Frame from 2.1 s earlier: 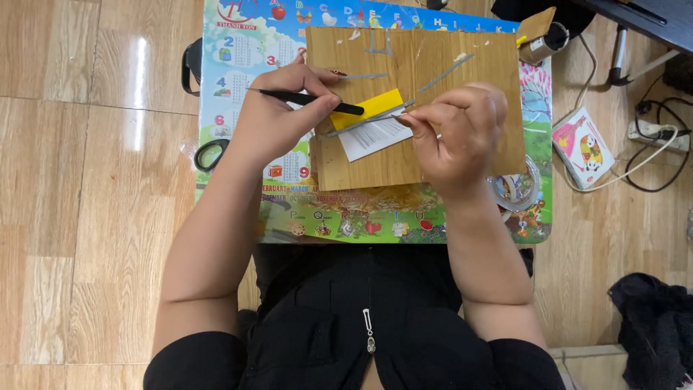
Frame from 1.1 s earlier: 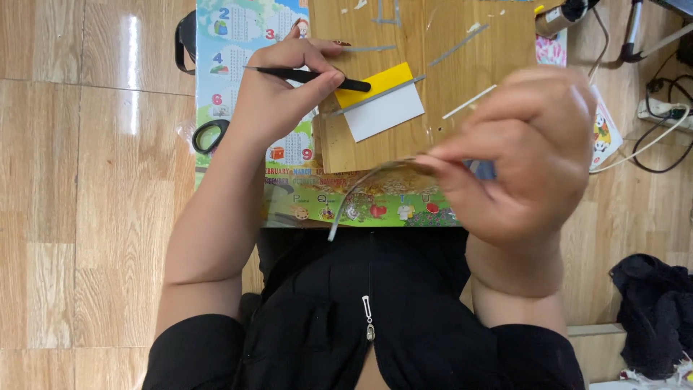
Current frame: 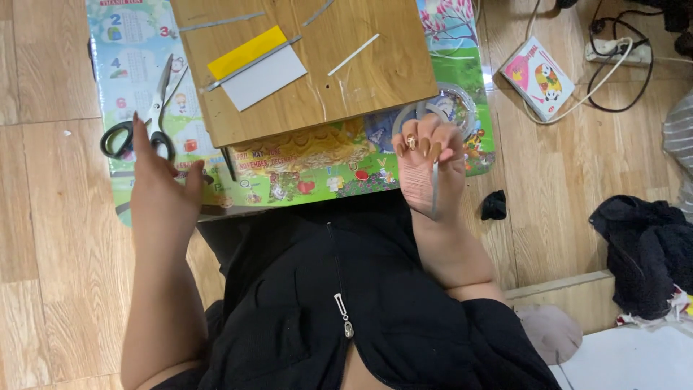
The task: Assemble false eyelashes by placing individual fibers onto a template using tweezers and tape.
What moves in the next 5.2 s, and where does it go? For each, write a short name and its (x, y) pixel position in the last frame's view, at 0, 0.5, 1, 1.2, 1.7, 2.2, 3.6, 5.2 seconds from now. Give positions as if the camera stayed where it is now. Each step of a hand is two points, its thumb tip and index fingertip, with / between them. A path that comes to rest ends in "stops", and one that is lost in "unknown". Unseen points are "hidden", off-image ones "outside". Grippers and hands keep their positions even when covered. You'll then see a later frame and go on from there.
grey tape strip with lash fibers: (435, 186) (426, 160) (415, 155) (411, 153) (400, 159) (361, 182) (278, 205) hidden
left hand: (197, 164)/(137, 122) (335, 202)/(337, 215) (390, 179)/(414, 203) (395, 181)/(412, 200) (386, 188)/(389, 191) (312, 179)/(316, 180) (253, 203)/(254, 198) (352, 153)/(330, 169)
right hand: (454, 151)/(438, 157) (435, 115)/(434, 128) (428, 115)/(427, 114) (426, 121)/(422, 115) (428, 115)/(423, 117) (397, 178)/(408, 184) (440, 173)/(445, 175) (534, 119)/(540, 117)

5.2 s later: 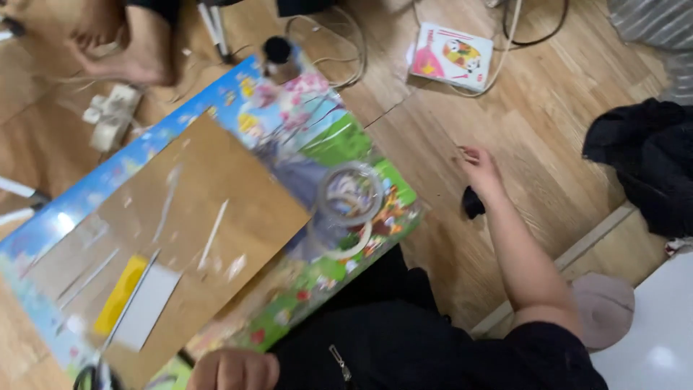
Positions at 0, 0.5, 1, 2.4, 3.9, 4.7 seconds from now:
notebook with panda cover: (450, 56) (456, 87) (487, 64) outside outside outside
right hand: (454, 157)/(462, 149) (439, 106)/(439, 77) (501, 73)/(503, 62) outside outside/(235, 388) (319, 386)/(293, 335)

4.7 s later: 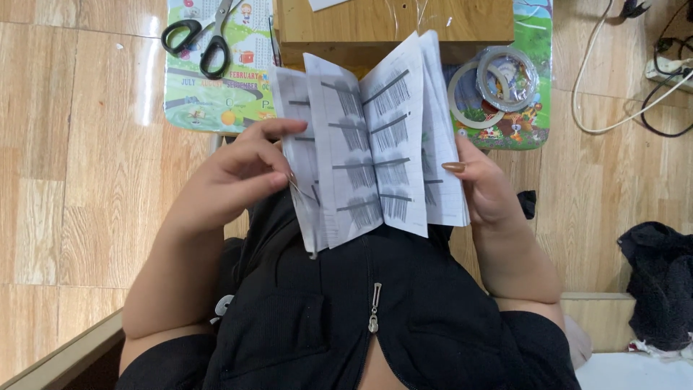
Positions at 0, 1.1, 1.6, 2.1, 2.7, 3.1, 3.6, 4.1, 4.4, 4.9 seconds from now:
grey tape strip with lash fibers: (312, 211) (310, 181) (299, 154) (282, 155) (264, 156) (286, 176) (305, 183) (302, 186) (290, 195) (336, 147)
notebook with panda cover: (370, 146) (390, 138) (373, 135) (374, 136) (375, 135) (377, 133) (374, 141) (385, 132) (380, 133) (378, 129)
left hand: (285, 179)/(284, 182) (287, 141)/(287, 145) (276, 123)/(274, 126) (255, 129)/(257, 131) (235, 129)/(236, 135) (263, 141)/(266, 147) (285, 150)/(287, 155) (286, 139)/(291, 144) (272, 146)/(282, 153) (299, 135)/(304, 139)
right hand: (444, 166)/(428, 128) (477, 173)/(518, 110) (457, 159)/(472, 116) (437, 117)/(457, 83) (449, 111)/(453, 83) (495, 112)/(468, 130) (466, 149)/(458, 159) (379, 250)/(355, 192) (373, 183)/(350, 164) (464, 109)/(486, 68)

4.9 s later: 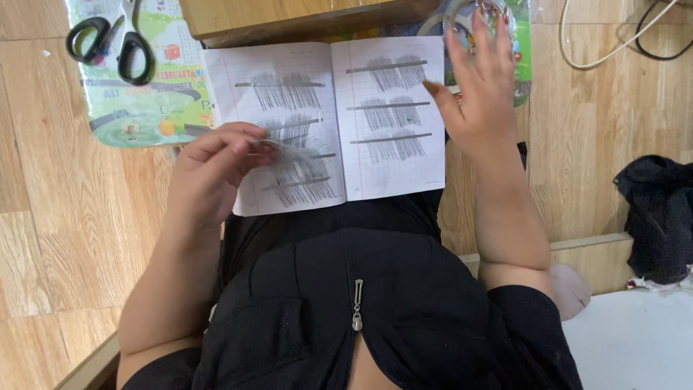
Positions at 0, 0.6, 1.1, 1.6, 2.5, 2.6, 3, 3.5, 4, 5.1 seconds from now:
grey tape strip with lash fibers: (290, 149) (371, 170) (384, 172) (385, 170) (395, 163) (395, 165) (398, 171) (396, 164) stops
left hand: (244, 144)/(251, 148) (319, 162)/(328, 163) (335, 165)/(341, 168) (332, 160)/(341, 164) (364, 173)/(355, 177) (361, 173)/(352, 178) (356, 173)/(345, 180) (359, 168)/(352, 171) stops
right hand: (429, 81)/(449, 29) (383, 189)/(428, 192) (410, 195)/(417, 198) (395, 193)/(418, 183) (427, 159)/(429, 160) (427, 159)/(431, 160) (437, 160)/(435, 165) (432, 152)/(437, 156) (431, 152)/(438, 163) (429, 151)/(448, 155)

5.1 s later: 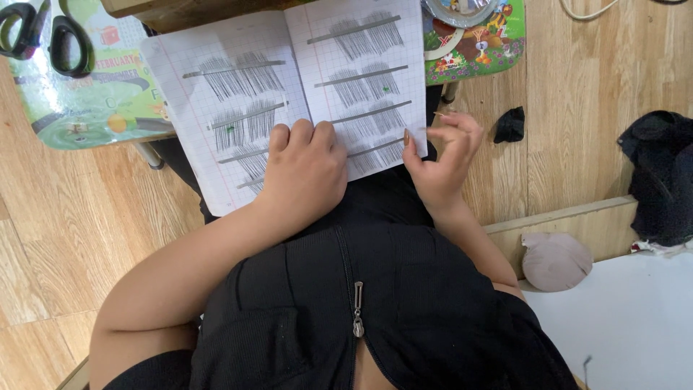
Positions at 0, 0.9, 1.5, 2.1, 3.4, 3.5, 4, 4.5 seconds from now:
notebook with panda cover: (303, 97) (306, 103) (307, 105) (309, 110) (471, 221) (513, 217) (613, 73) outside
left hand: (332, 158)/(326, 164) (344, 194)/(344, 153) (177, 182)/(133, 169) (233, 180)/(209, 149) (354, 221)/(387, 200) (409, 180)/(456, 159) (383, 127)/(399, 116) (353, 80)/(368, 81)
right hand: (412, 131)/(431, 135) (404, 134)/(434, 101) (421, 147)/(423, 122) (405, 150)/(451, 101) (508, 232)/(511, 142) (527, 231)/(513, 208) (642, 82)/(641, 78) (541, 23)/outside

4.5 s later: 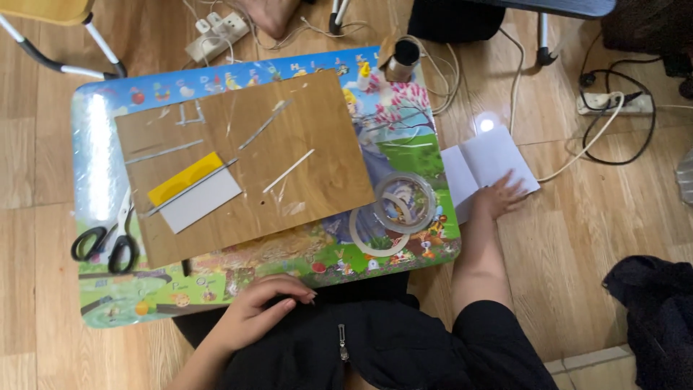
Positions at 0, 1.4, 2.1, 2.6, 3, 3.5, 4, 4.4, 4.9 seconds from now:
grey tape roll in clear wrap: (404, 203) (404, 203) (407, 198) (329, 279) (277, 319) (272, 307) (268, 314) (260, 330) (263, 308)
left hand: (294, 300)/(308, 297) (222, 342)/(211, 343) (256, 339)/(260, 332) (290, 308)/(283, 289) (258, 331)/(258, 320) (223, 331)/(220, 322) (215, 350)/(221, 331) (238, 348)/(226, 360) (248, 350)/(251, 343)
right hand: (494, 190)/(514, 170) (408, 223)/(413, 210) (423, 186)/(433, 177) (370, 272)/(377, 254) (280, 322)/(290, 308) (303, 304)/(306, 319) (288, 331)/(288, 338) (279, 341)/(284, 325) (286, 320)/(299, 310)

